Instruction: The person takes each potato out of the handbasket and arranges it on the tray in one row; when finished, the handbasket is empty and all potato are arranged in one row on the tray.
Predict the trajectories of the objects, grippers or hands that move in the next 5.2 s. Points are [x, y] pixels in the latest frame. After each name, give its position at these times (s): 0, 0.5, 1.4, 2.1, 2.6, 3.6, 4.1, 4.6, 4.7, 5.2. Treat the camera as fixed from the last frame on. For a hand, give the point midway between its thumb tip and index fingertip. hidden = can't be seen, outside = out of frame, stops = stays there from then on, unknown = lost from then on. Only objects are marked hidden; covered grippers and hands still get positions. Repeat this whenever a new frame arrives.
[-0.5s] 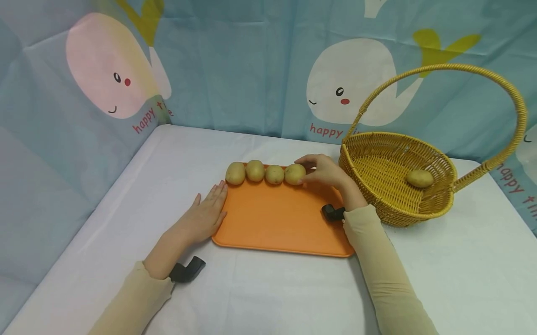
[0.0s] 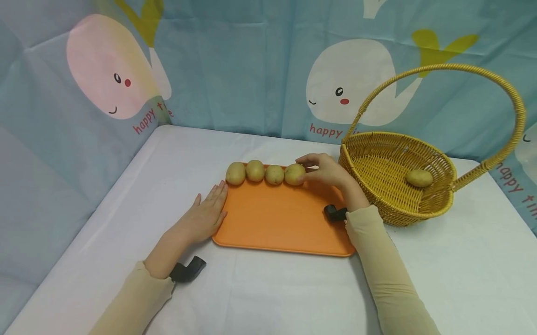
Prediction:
oval yellow-brown potato: [420, 178] [420, 178] [420, 178] [420, 178] [420, 178] [400, 185] [396, 185] [390, 172] [388, 170] [363, 161]
right hand: [292, 171] [308, 162] [390, 150] [408, 148] [411, 161] [387, 180] [388, 184] [383, 171] [381, 168] [357, 161]

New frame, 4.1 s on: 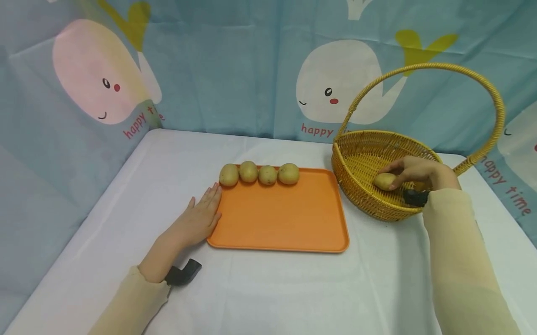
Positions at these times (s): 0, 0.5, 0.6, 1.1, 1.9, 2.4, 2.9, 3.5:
oval yellow-brown potato: [387, 181] [380, 169] [378, 167] [353, 158] [312, 180] [314, 181] [312, 178] [309, 177]
right hand: [379, 181] [374, 168] [372, 166] [348, 159] [305, 181] [310, 180] [309, 177] [308, 176]

